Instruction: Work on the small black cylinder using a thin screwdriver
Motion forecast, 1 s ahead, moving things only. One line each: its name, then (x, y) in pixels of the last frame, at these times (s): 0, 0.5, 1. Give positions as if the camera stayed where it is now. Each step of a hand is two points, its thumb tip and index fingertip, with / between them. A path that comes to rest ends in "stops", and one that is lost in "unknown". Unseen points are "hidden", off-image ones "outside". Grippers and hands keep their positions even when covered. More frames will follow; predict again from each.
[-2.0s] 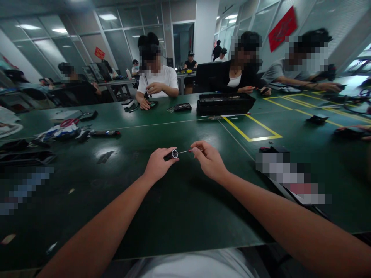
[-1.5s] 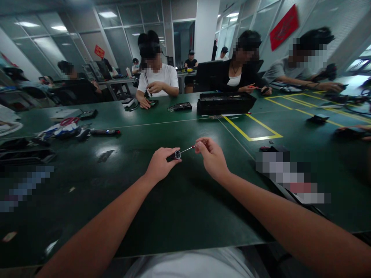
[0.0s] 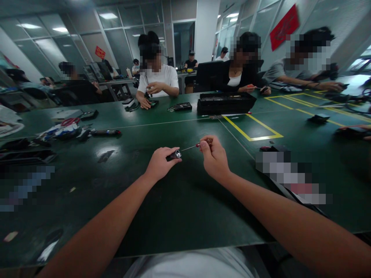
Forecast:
small black cylinder: (174, 156) (174, 156) (169, 150)
left hand: (180, 160)/(180, 148) (180, 160)/(179, 149) (174, 152)/(172, 142)

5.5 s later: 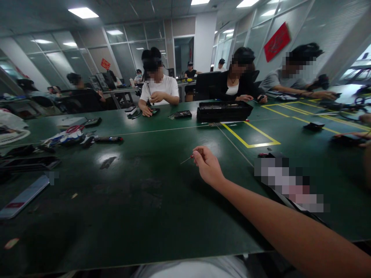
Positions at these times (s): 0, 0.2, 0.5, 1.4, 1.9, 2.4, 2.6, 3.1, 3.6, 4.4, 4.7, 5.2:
small black cylinder: hidden (37, 181) (123, 152) (172, 163) stops
right hand: (195, 152)/(192, 153) (193, 154)/(190, 152) (194, 155)/(190, 149) (193, 158)/(191, 152) (194, 155)/(192, 152) (189, 158)/(200, 170) (189, 158)/(200, 170) (188, 160)/(196, 168) (190, 161)/(189, 158) (192, 160)/(187, 154) stops

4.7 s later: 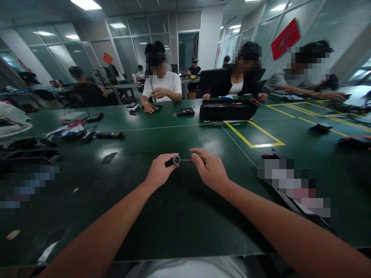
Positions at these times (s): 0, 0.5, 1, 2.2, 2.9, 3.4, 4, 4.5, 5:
thin red-handled screwdriver: (191, 160) (190, 160) (192, 161) (195, 155) (194, 156) (193, 156) (193, 154) (197, 152) (196, 155)
right hand: (193, 156)/(189, 152) (193, 156)/(189, 151) (195, 156)/(191, 155) (200, 148)/(197, 151) (199, 151)/(197, 152) (195, 152)/(196, 157) (197, 151)/(196, 150) (203, 146)/(200, 149) (200, 151)/(198, 152)

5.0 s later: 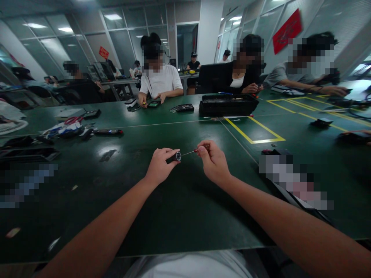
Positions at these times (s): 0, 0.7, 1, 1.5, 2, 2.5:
small black cylinder: (175, 157) (173, 156) (172, 154) (162, 153) (167, 163) (157, 152)
left hand: (178, 161)/(180, 150) (177, 160)/(178, 149) (177, 157)/(175, 147) (170, 153)/(168, 151) (174, 166)/(173, 163) (166, 151)/(165, 154)

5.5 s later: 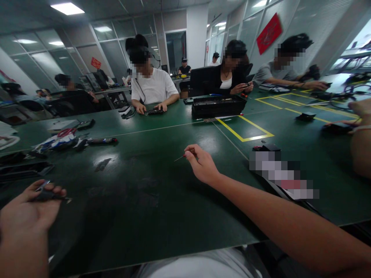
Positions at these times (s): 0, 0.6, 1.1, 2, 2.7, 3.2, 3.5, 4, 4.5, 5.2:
small black cylinder: (48, 195) (153, 153) (162, 159) (168, 161) stops
thin red-handled screwdriver: (184, 156) (186, 157) (183, 155) (183, 156) (182, 156) (184, 158) (184, 157) (184, 158) (191, 150) (187, 153)
left hand: (53, 187)/(50, 181) (154, 154)/(155, 146) (165, 162)/(165, 153) (171, 164)/(173, 154) stops
right hand: (187, 152)/(185, 153) (186, 152)/(184, 152) (189, 153)/(185, 150) (186, 154)/(184, 153) (184, 153)/(186, 157) (183, 156)/(183, 156) (186, 153)/(184, 155) (185, 155)/(182, 153) (198, 142)/(195, 146) (191, 149)/(188, 150)

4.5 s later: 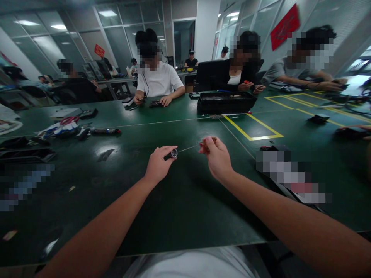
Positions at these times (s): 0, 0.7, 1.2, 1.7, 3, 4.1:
thin red-handled screwdriver: (197, 145) (193, 148) (191, 150) (192, 150) (194, 146) (191, 151)
right hand: (206, 138)/(201, 142) (198, 144)/(195, 145) (194, 147)/(192, 147) (193, 146)/(193, 148) (199, 141)/(198, 145) (194, 147)/(191, 146)

